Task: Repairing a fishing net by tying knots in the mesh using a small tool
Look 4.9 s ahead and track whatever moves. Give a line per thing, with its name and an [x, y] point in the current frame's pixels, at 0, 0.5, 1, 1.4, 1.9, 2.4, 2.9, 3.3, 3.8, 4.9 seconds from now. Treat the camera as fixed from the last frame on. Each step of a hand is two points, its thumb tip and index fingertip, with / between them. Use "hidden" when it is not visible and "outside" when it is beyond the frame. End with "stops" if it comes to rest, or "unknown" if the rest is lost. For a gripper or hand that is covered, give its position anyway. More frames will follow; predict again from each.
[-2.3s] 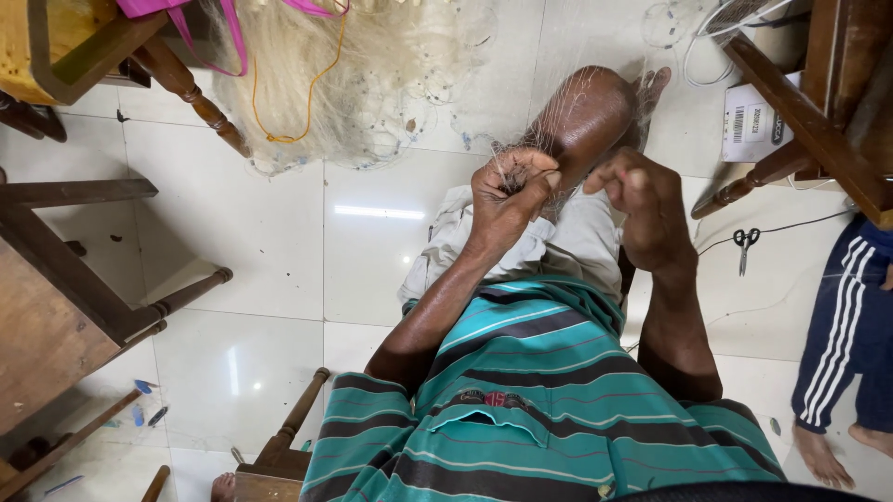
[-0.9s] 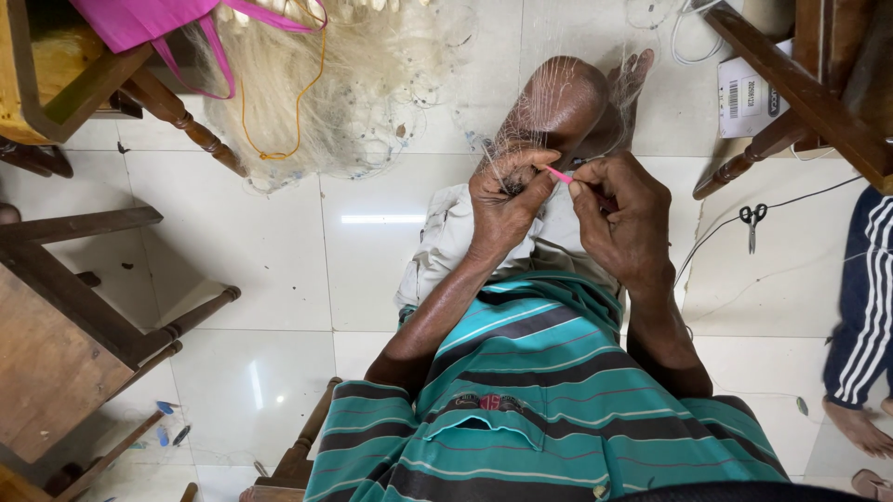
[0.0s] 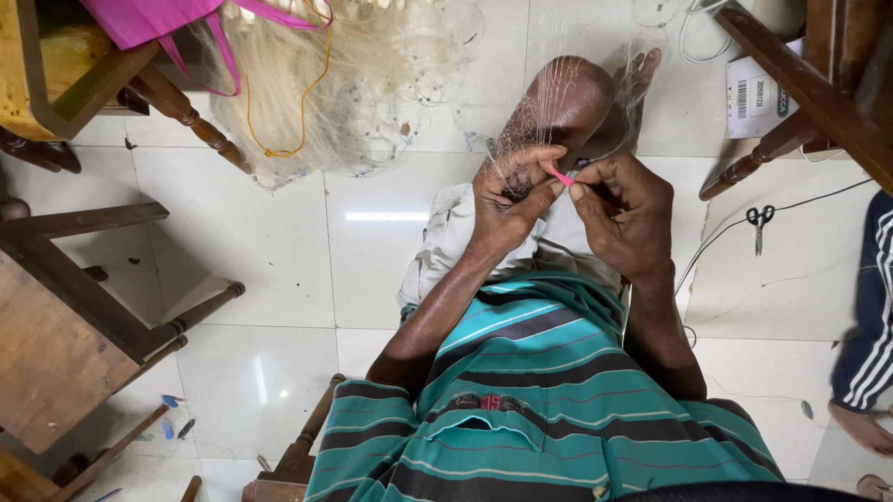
pink netting needle: [561, 177] [567, 171] [567, 169] [566, 172] [604, 152] [673, 138] [642, 148] [596, 194] [664, 145] [674, 112]
left hand: [566, 184]/[560, 150] [565, 182]/[561, 152] [569, 185]/[566, 148] [574, 196]/[572, 153] [569, 176]/[581, 163] [564, 164]/[567, 170] [548, 165]/[553, 169] [548, 165]/[553, 162] [536, 164]/[540, 163] [539, 165]/[542, 160]
right hand: [575, 182]/[577, 178] [584, 181]/[583, 179] [576, 177]/[576, 171] [580, 176]/[582, 170] [601, 162]/[607, 150] [724, 125]/[729, 121] [589, 168]/[603, 135] [556, 213]/[573, 198] [614, 143]/[615, 149] [617, 114]/[621, 124]

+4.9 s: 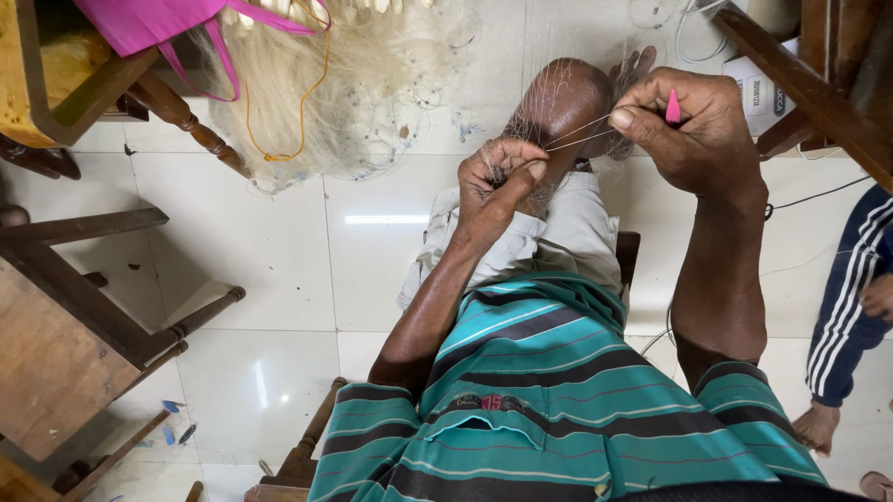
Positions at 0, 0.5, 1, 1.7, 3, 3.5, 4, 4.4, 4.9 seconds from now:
pink netting needle: [673, 110] [645, 145] [612, 192] [608, 194] [665, 137] [694, 154] [523, 296] [478, 333] [433, 401]
left hand: [539, 164]/[542, 159] [545, 181]/[548, 178] [546, 179]/[544, 173] [513, 163]/[514, 154] [549, 173]/[555, 171] [542, 164]/[547, 166] [537, 161]/[540, 165] [536, 158]/[544, 166] [528, 158]/[535, 164]
right hand: [616, 113]/[620, 122] [595, 148]/[599, 155] [561, 200]/[563, 203] [556, 204]/[564, 207] [601, 135]/[610, 146] [622, 130]/[633, 134] [477, 269]/[471, 279] [442, 308]/[457, 320] [392, 384]/[418, 397]

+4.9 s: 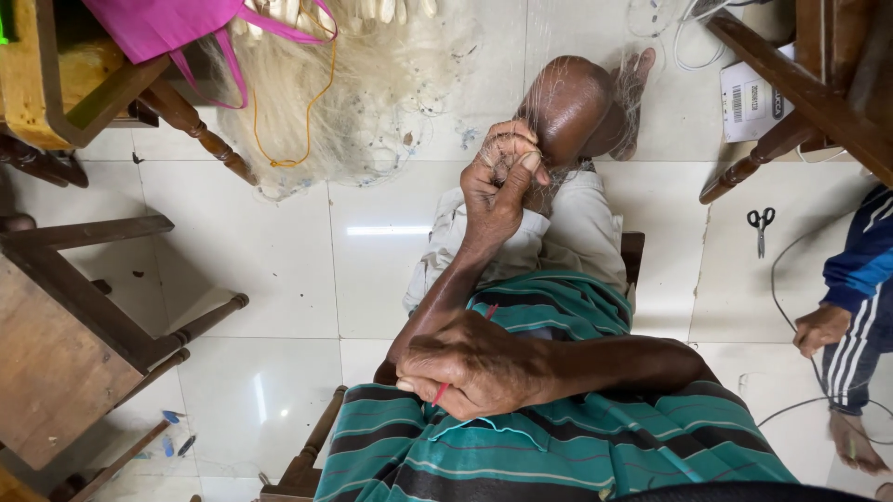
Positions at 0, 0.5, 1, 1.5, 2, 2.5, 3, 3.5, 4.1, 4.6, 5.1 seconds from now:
pink netting needle: [441, 392] [424, 417] [418, 435] [412, 421] [617, 224] [598, 199] [621, 177] [603, 187] [588, 194] [593, 181] [598, 183]
right hand: [400, 375]/[426, 388] [385, 410]/[417, 416] [392, 431]/[410, 440] [402, 417]/[420, 422] [560, 207]/[560, 207] [528, 176]/[540, 162] [560, 161]/[559, 154] [542, 173]/[553, 160] [533, 165]/[546, 160] [540, 172]/[541, 178] [548, 158]/[549, 164]

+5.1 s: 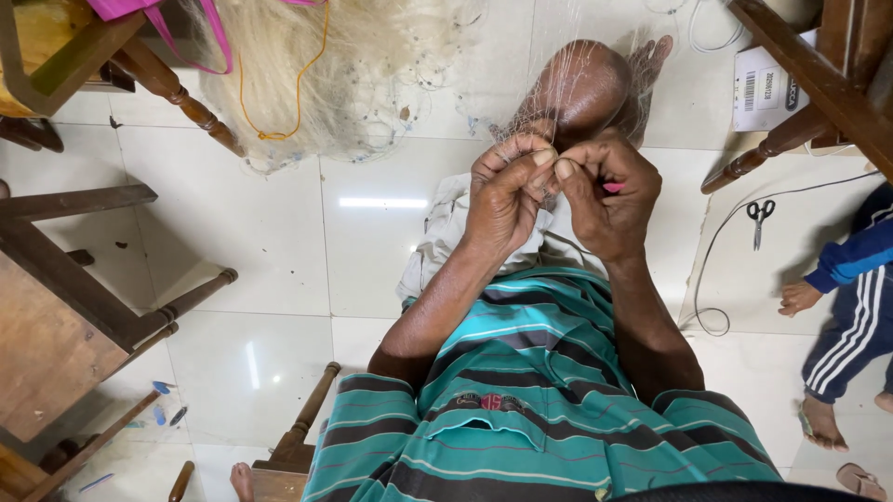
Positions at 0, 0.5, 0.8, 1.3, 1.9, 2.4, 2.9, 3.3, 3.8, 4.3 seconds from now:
pink netting needle: [613, 187] [609, 197] [601, 205] [616, 159] [592, 200] [600, 172] [622, 195] [603, 208] [607, 171] [609, 171]
right hand: [560, 157]/[561, 163] [550, 168]/[562, 165] [550, 158]/[559, 152] [568, 147]/[565, 152] [549, 157]/[553, 163] [561, 177]/[568, 175] [554, 170]/[577, 168] [555, 164]/[564, 164] [568, 166]/[573, 170] [568, 165]/[570, 163]

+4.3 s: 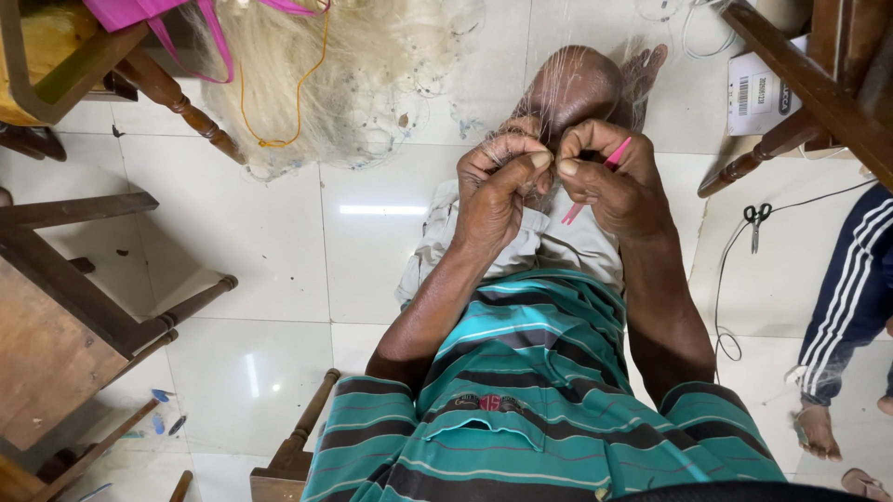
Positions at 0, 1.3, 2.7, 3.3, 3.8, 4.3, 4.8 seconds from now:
pink netting needle: [603, 172] [607, 179] [623, 179] [639, 178] [621, 180] [628, 180] [628, 179]
left hand: [548, 157]/[548, 147] [551, 153]/[548, 144] [554, 151]/[554, 153] [547, 148]/[549, 147] [547, 151]/[550, 148] [556, 169]/[557, 147] [563, 169]/[561, 152]
right hand: [562, 166]/[564, 164] [557, 167]/[556, 173] [570, 156]/[566, 163] [586, 152]/[583, 156] [557, 162]/[557, 167] [570, 165]/[569, 167] [566, 159]/[568, 161]

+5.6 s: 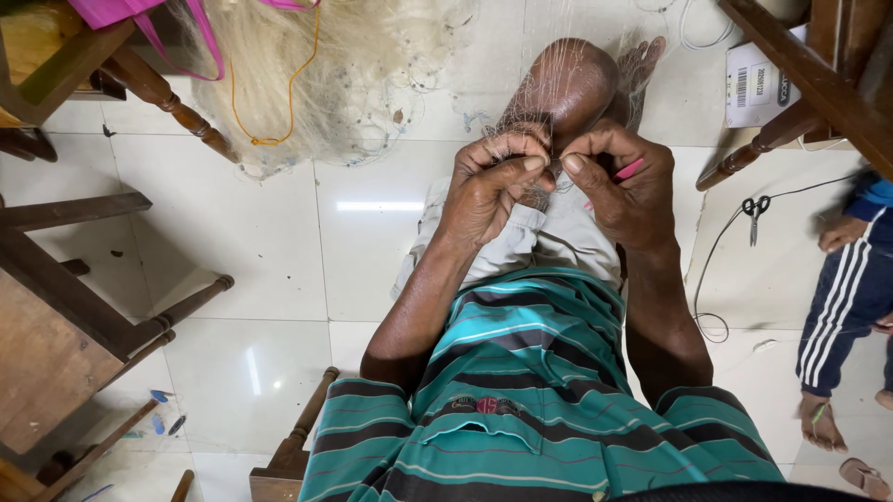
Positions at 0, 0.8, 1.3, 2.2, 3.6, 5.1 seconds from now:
pink netting needle: [625, 173] [618, 174] [629, 155] [602, 143] [605, 162] [563, 256]
left hand: [545, 160]/[547, 148] [549, 160]/[550, 160] [545, 160]/[545, 156] [553, 165]/[556, 170] [532, 152]/[530, 142] [541, 161]/[542, 158]
right hand: [565, 159]/[564, 160] [573, 161]/[571, 169] [571, 142]/[572, 149] [546, 129]/[571, 147] [566, 163]/[569, 164] [586, 348]/[599, 348]

